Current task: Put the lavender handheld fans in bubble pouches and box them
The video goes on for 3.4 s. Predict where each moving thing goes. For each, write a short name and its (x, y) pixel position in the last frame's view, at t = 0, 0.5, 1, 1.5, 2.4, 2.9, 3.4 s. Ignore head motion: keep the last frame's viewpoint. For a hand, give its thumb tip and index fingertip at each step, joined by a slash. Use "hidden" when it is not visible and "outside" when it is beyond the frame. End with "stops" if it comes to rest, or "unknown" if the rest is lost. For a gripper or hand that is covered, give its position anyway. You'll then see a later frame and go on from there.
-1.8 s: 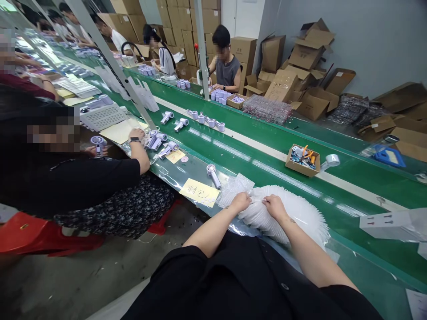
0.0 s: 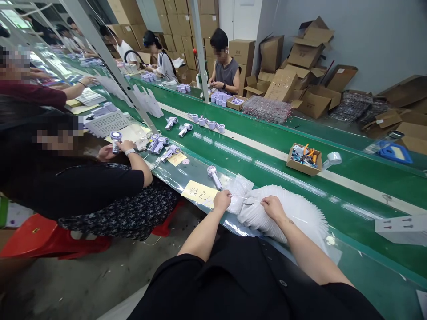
stack of bubble pouches: (287, 216) (289, 217) (288, 217) (288, 217) (298, 223) (290, 222) (291, 215)
thin plastic tie strap: (252, 201) (255, 201) (262, 201) (270, 204) (269, 196) (257, 201) (245, 206)
left hand: (230, 197)/(232, 196) (250, 192)/(250, 200) (263, 203)/(262, 200) (264, 203)/(264, 201) (267, 207)/(267, 200) unknown
right hand: (261, 202)/(261, 205) (263, 202)/(262, 204) (264, 200)/(264, 203) (281, 206)/(278, 208) (339, 254)/(339, 255) (337, 252)/(348, 256) (258, 224)/(251, 218)

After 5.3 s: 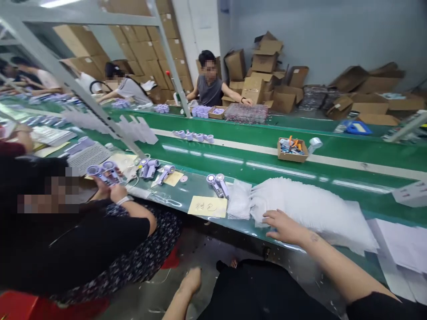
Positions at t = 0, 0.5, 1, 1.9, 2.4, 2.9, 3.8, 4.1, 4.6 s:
stack of bubble pouches: (307, 212) (307, 211) (307, 213) (278, 203) (271, 200) stops
lavender handheld fan: (214, 185) (214, 185) (214, 185) (211, 182) (310, 187) outside (422, 280) (425, 280) (388, 270)
clear bubble pouch: hidden hidden hidden hidden hidden (332, 223) (360, 227) (353, 214) (346, 220)
left hand: (214, 247)/(212, 246) (270, 194)/(261, 194) (278, 202)/(263, 188) (216, 185)/(215, 188) (309, 194)/(306, 195) (347, 248)/(344, 240) (368, 239)/(366, 238) (359, 229)/(355, 231) (357, 244)/(354, 243)
right hand: (273, 230)/(266, 220) (355, 208)/(355, 212) (335, 209)/(335, 207) (314, 204)/(316, 200) (370, 213)/(355, 211) outside/(425, 261) (416, 274)/(408, 258) outside/(400, 251) (395, 268)/(365, 246)

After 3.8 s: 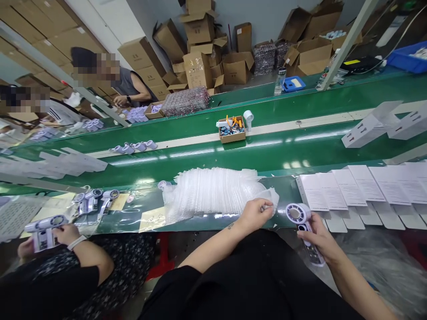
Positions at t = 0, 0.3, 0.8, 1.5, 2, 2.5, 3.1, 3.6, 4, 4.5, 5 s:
lavender handheld fan: (304, 231) (294, 237) (263, 242) (272, 252) (280, 246) (289, 247) (303, 236) (303, 218) (297, 203) (263, 185) (279, 170)
clear bubble pouch: (267, 199) (255, 192) (251, 199) (256, 204) (278, 201) (276, 220) (301, 235) (302, 218) (296, 204) (262, 185) (278, 169)
small white product box: (308, 194) (308, 194) (308, 194) (308, 194) (308, 194) (308, 194) (308, 194) (308, 194) (308, 194) (298, 190) (279, 182)
left hand: (270, 209)/(272, 207) (257, 206)/(258, 206) (257, 219)/(257, 218) (254, 234)/(263, 232) (260, 220)/(263, 217) (280, 231)/(281, 229) (294, 224)/(290, 222) (294, 257)/(301, 199) (300, 219)/(299, 199) (251, 176)/(244, 176) (266, 166)/(263, 167)
right hand: (299, 228)/(302, 213) (295, 233)/(289, 212) (266, 239)/(258, 222) (268, 234)/(269, 216) (280, 231)/(284, 222) (287, 231)/(290, 235) (315, 240)/(319, 243) (310, 207)/(307, 214) (309, 193)/(303, 199) (297, 195)/(293, 194) (289, 184)/(285, 171)

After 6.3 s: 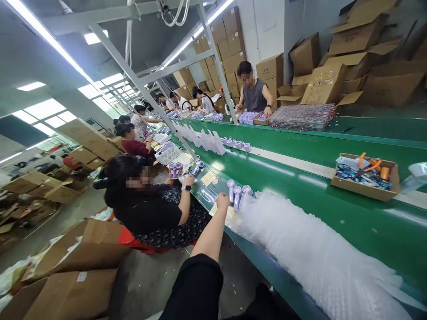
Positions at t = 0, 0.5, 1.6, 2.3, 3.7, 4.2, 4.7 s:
lavender handheld fan: (231, 189) (229, 182) outside outside outside outside outside
left hand: (231, 192)/(230, 193) (233, 187)/(233, 192) outside outside outside outside outside

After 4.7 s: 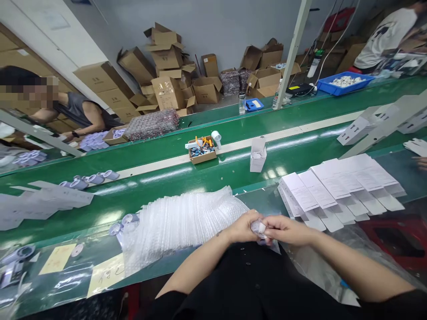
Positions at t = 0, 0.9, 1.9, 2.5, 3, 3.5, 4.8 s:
lavender handheld fan: (260, 230) (238, 201) (249, 171) hidden hidden hidden hidden
lavender handheld fan: (118, 232) (118, 232) (118, 232) (118, 238) (195, 211) (281, 221) (263, 226)
clear bubble pouch: (262, 232) (238, 201) (249, 171) hidden hidden hidden hidden
small white product box: (294, 199) (247, 184) (249, 169) (264, 160) (275, 153) stops
left hand: (263, 239)/(264, 222) (213, 192)/(214, 193) (228, 213)/(226, 209) (125, 242)/(121, 246) (187, 220)/(194, 224) (242, 225)/(244, 223) (243, 218)/(244, 216)
right hand: (271, 234)/(265, 235) (255, 188)/(250, 181) (246, 181)/(249, 171) unknown

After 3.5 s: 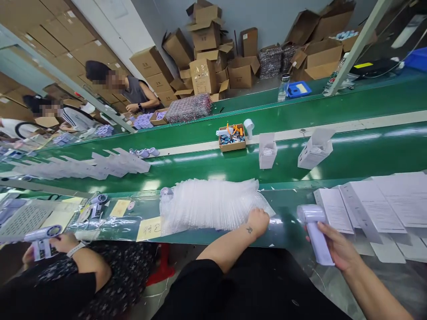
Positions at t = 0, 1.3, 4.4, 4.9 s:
lavender handheld fan: (316, 231) (293, 231) hidden (147, 172)
clear bubble pouch: (264, 206) (267, 209) hidden (144, 173)
small white product box: hidden hidden (143, 162) (165, 156)
right hand: (314, 224)/(312, 219) (291, 226)/(279, 216) (146, 170)/(144, 156) (176, 165)/(167, 157)

